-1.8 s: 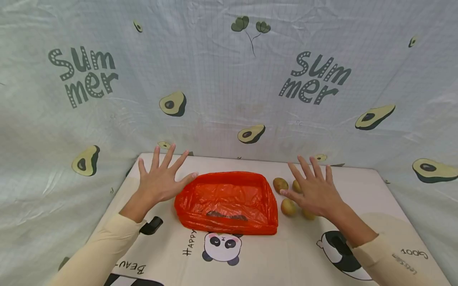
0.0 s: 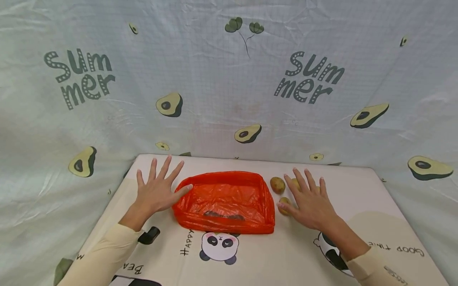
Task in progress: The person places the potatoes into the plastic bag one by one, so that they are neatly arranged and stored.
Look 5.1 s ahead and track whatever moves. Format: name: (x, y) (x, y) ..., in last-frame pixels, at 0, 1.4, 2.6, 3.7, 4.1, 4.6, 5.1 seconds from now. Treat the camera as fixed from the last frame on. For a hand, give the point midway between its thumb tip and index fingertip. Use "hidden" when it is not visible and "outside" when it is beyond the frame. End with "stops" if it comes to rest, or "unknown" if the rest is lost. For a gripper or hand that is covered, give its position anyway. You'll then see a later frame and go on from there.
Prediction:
right hand: (279, 191) (278, 200) (278, 206) stops

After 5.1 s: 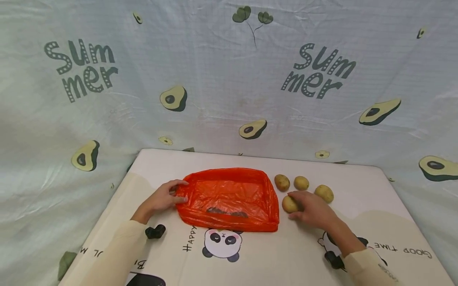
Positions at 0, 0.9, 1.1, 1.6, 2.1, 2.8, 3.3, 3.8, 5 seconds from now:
pale yellow potato: (290, 204) (289, 204) (289, 204) (289, 203) (287, 199) (275, 196) (268, 193) (262, 191) (248, 187)
right hand: (285, 206) (284, 206) (283, 206) (284, 205) (282, 200) (271, 197) (264, 195) (256, 194) (242, 190)

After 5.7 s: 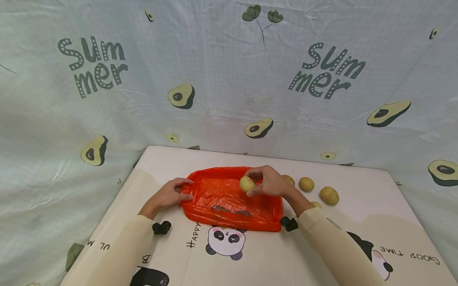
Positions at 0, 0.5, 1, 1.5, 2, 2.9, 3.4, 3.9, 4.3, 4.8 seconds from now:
pale yellow potato: (247, 184) (240, 184) (235, 183) (232, 182) (228, 182) (224, 183) (221, 183) (219, 183) (217, 182) (215, 181)
right hand: (241, 187) (235, 187) (229, 186) (226, 185) (222, 184) (218, 184) (216, 185) (213, 183) (211, 183) (210, 182)

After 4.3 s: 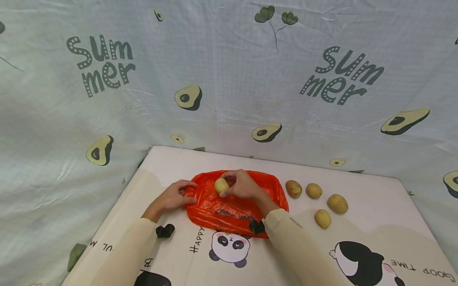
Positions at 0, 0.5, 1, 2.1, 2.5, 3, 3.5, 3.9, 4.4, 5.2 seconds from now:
pale yellow potato: (222, 186) (221, 185) (219, 185) (217, 184) (216, 184) stops

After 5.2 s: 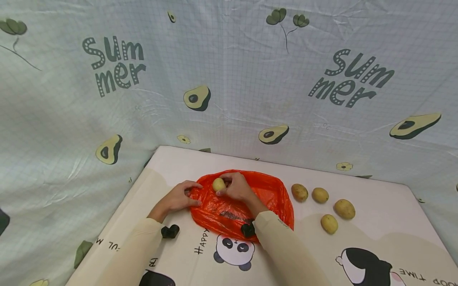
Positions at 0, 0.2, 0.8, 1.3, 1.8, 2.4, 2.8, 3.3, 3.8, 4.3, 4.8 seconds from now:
right hand: (214, 185) (214, 185) (217, 186) (225, 185) (231, 184) (241, 183) (249, 181) (257, 179) (264, 180) (273, 180) (280, 180)

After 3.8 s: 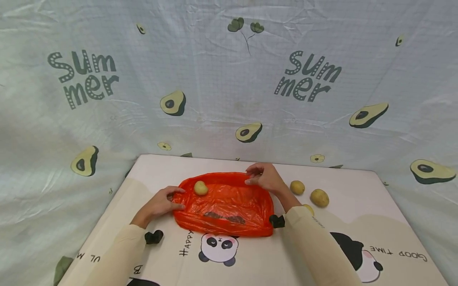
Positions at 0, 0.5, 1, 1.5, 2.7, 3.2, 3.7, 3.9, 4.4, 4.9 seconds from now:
right hand: (243, 177) (252, 176) (258, 176) (264, 174) (276, 176) (275, 181) (272, 184) stops

